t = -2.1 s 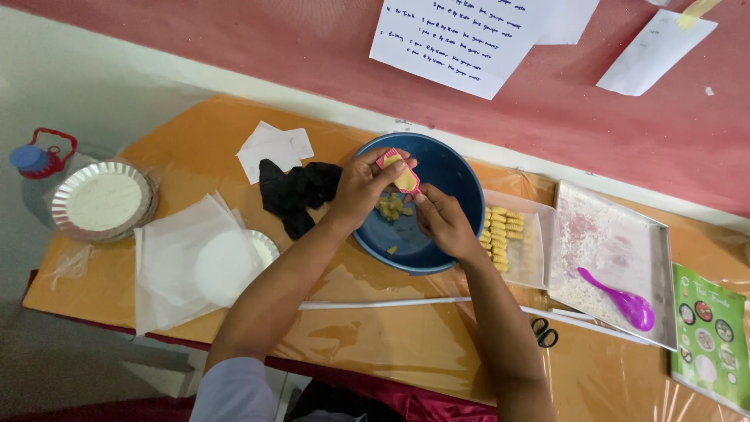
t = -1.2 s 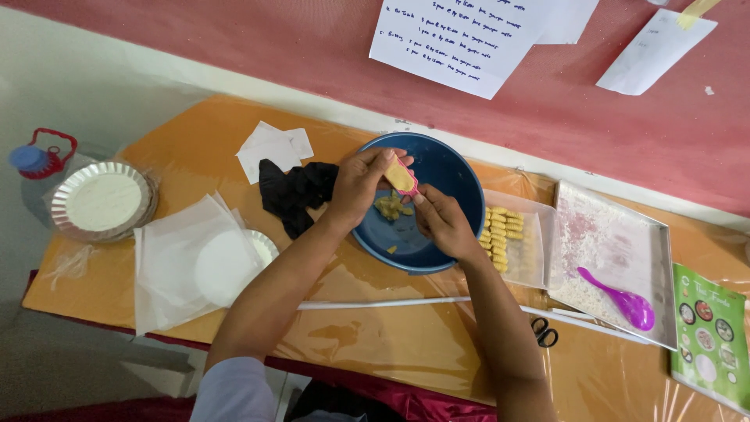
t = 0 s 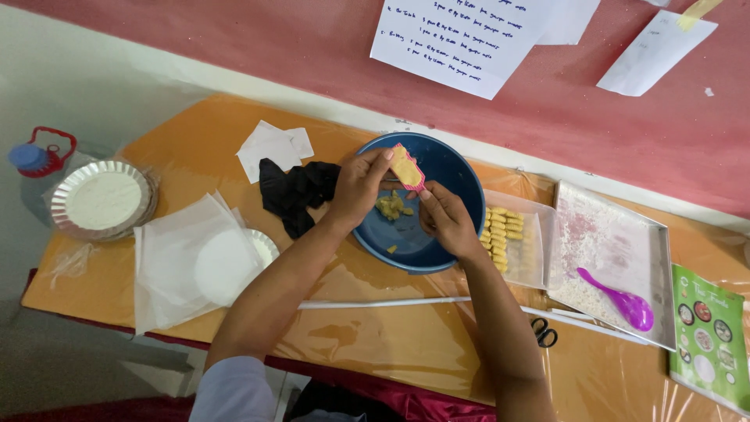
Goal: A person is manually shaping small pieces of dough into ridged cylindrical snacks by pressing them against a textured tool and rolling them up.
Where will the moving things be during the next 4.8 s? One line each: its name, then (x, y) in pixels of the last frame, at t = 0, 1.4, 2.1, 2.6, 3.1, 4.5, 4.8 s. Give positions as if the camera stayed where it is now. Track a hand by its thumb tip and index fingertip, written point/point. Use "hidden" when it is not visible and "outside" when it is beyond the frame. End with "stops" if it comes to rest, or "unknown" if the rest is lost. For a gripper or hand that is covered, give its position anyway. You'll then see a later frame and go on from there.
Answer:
left hand: (391, 152)/(404, 158) (417, 174)/(411, 196) (420, 185)/(410, 196) (420, 179)/(415, 190) (417, 181)/(421, 178) (411, 170)/(409, 162) (418, 179)/(410, 177)

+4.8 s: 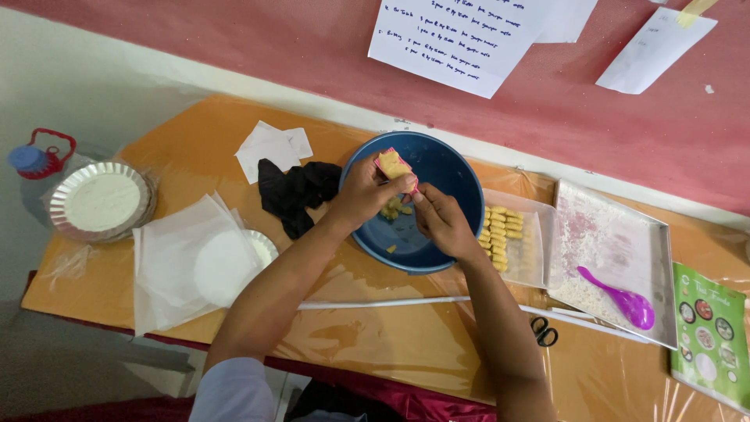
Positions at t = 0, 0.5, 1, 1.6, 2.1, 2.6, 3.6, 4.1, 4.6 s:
pink ridged plastic paddle: (396, 170) (400, 166) (395, 157) (407, 160) (401, 161) (395, 161) (393, 165) (392, 173) (420, 158)
yellow dough piece: (394, 165) (399, 163) (393, 154) (407, 155) (400, 157) (394, 156) (390, 156) (383, 155) (422, 142)
left hand: (417, 179)/(409, 176) (418, 183)/(411, 177) (421, 182)/(398, 151) (419, 184)/(401, 151) (422, 192)/(402, 151) (415, 176)/(391, 140) (408, 170)/(388, 135) (393, 152)/(379, 131) (420, 179)/(418, 175)
right hand: (419, 194)/(404, 203) (419, 192)/(405, 202) (423, 189)/(410, 203) (412, 198)/(402, 201) (413, 198)/(399, 205) (411, 201)/(398, 206) (410, 203)/(397, 208) (407, 205)/(394, 209) (414, 197)/(405, 196)

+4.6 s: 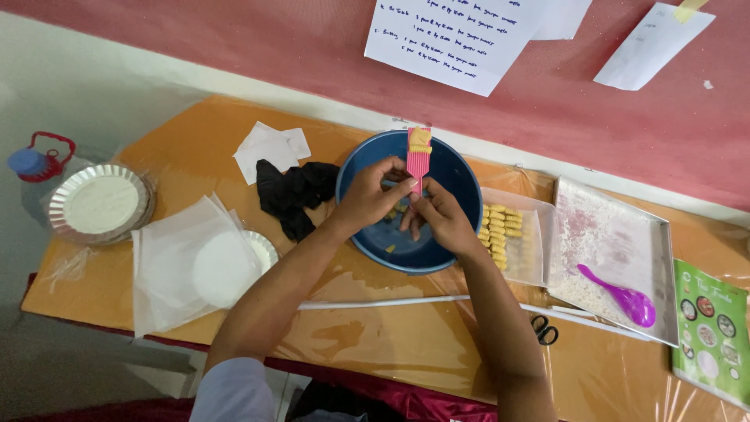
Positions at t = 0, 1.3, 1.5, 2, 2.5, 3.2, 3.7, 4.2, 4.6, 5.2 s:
pink ridged plastic paddle: (418, 157) (416, 207) (413, 204) (416, 197) (421, 196) (415, 190) (416, 190) (416, 189) stops
yellow dough piece: (420, 141) (431, 205) (432, 200) (438, 191) (443, 194) (439, 184) (440, 184) (453, 185) (515, 196) (514, 239)
left hand: (418, 177)/(416, 173) (395, 206)/(406, 195) (391, 204)/(400, 195) (391, 203)/(400, 193) (398, 205)/(407, 193) (393, 197)/(400, 189) (394, 198)/(400, 190) (392, 198)/(398, 190) (384, 197)/(393, 189) (386, 199)/(392, 193)
right hand: (413, 196)/(404, 195) (410, 214)/(433, 161) (421, 209)/(444, 157) (433, 197)/(450, 172) (423, 206)/(445, 172) (435, 195)/(452, 172) (431, 194)/(448, 176) (446, 197)/(461, 171) (514, 208)/(520, 195) (517, 246)/(516, 238)

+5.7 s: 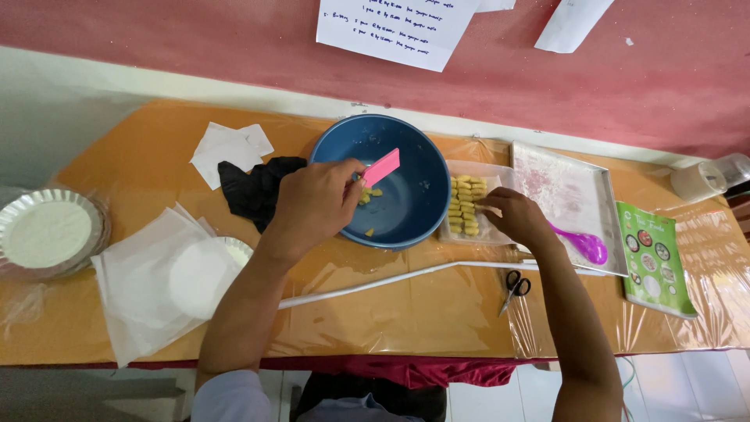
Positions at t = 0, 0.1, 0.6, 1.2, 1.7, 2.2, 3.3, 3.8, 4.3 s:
pink ridged plastic paddle: (381, 168) (380, 167) (381, 154) (363, 129) (366, 132) (366, 131) (368, 133) (360, 129) (367, 134)
yellow dough piece: hidden hidden hidden hidden hidden hidden hidden (376, 132) (365, 146)
left hand: (359, 180)/(364, 175) (359, 179)/(363, 174) (361, 175)/(360, 169) (356, 154)/(349, 149) (356, 156)/(353, 152) (357, 156)/(353, 152) (358, 156)/(355, 152) (347, 149)/(350, 140) (351, 149)/(358, 145)
right hand: (484, 213)/(480, 205) (490, 209)/(484, 201) (452, 189)/(447, 184) (380, 197)/(366, 180) (380, 195)/(376, 187) (361, 189)/(366, 179) (377, 184)/(380, 184) (378, 138)/(380, 127) (365, 148)/(367, 141)

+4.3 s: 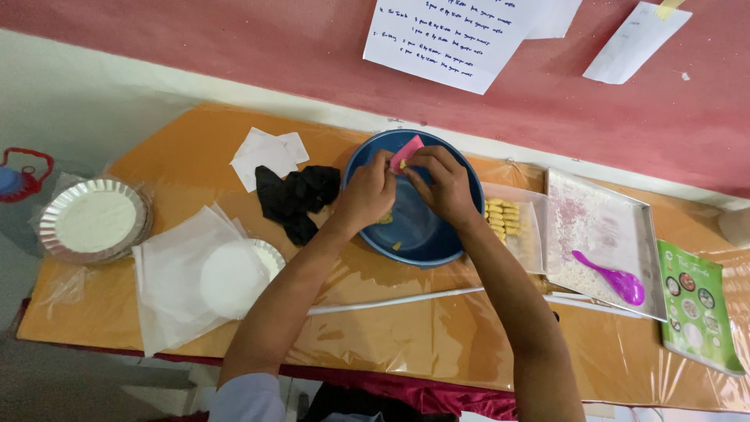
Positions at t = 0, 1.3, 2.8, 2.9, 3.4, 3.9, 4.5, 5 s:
pink ridged plastic paddle: (405, 154) (416, 158) (418, 163) (418, 163) (419, 162) (416, 164) (415, 164) (440, 172)
yellow dough piece: (403, 165) (407, 169) (407, 171) (407, 171) (409, 173) (406, 172) (405, 171) (426, 182)
left hand: (388, 167)/(395, 163) (404, 160)/(397, 177) (410, 167)/(398, 190) (411, 169)/(398, 192) (403, 158)/(396, 192) (410, 171)/(402, 189) (414, 175)/(396, 188) (411, 198)/(412, 183)
right hand: (402, 167)/(405, 161) (423, 167)/(425, 155) (431, 159)/(425, 176) (430, 159)/(425, 177) (432, 158)/(426, 177) (432, 159)/(426, 179) (430, 158)/(426, 177) (441, 177)/(431, 190)

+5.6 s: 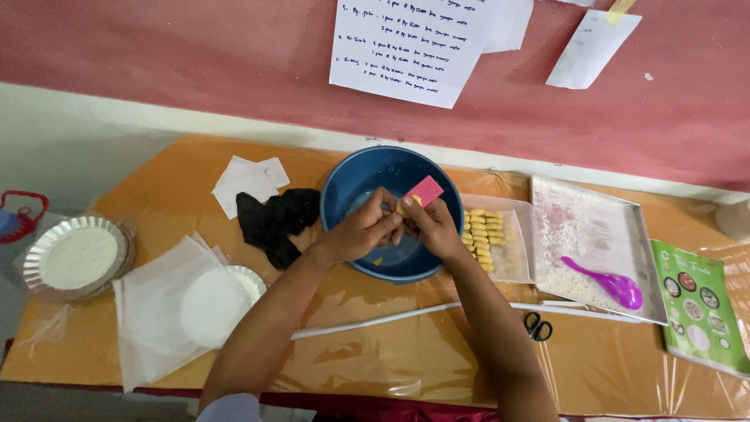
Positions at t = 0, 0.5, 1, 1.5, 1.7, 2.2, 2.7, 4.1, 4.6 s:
right hand: (408, 199)/(402, 223) (410, 199)/(407, 224) (412, 197)/(408, 218) (415, 199)/(410, 211) (422, 193)/(413, 209) (427, 189)/(412, 210) (396, 205)/(396, 226) (400, 200)/(403, 227) (402, 199)/(405, 227)

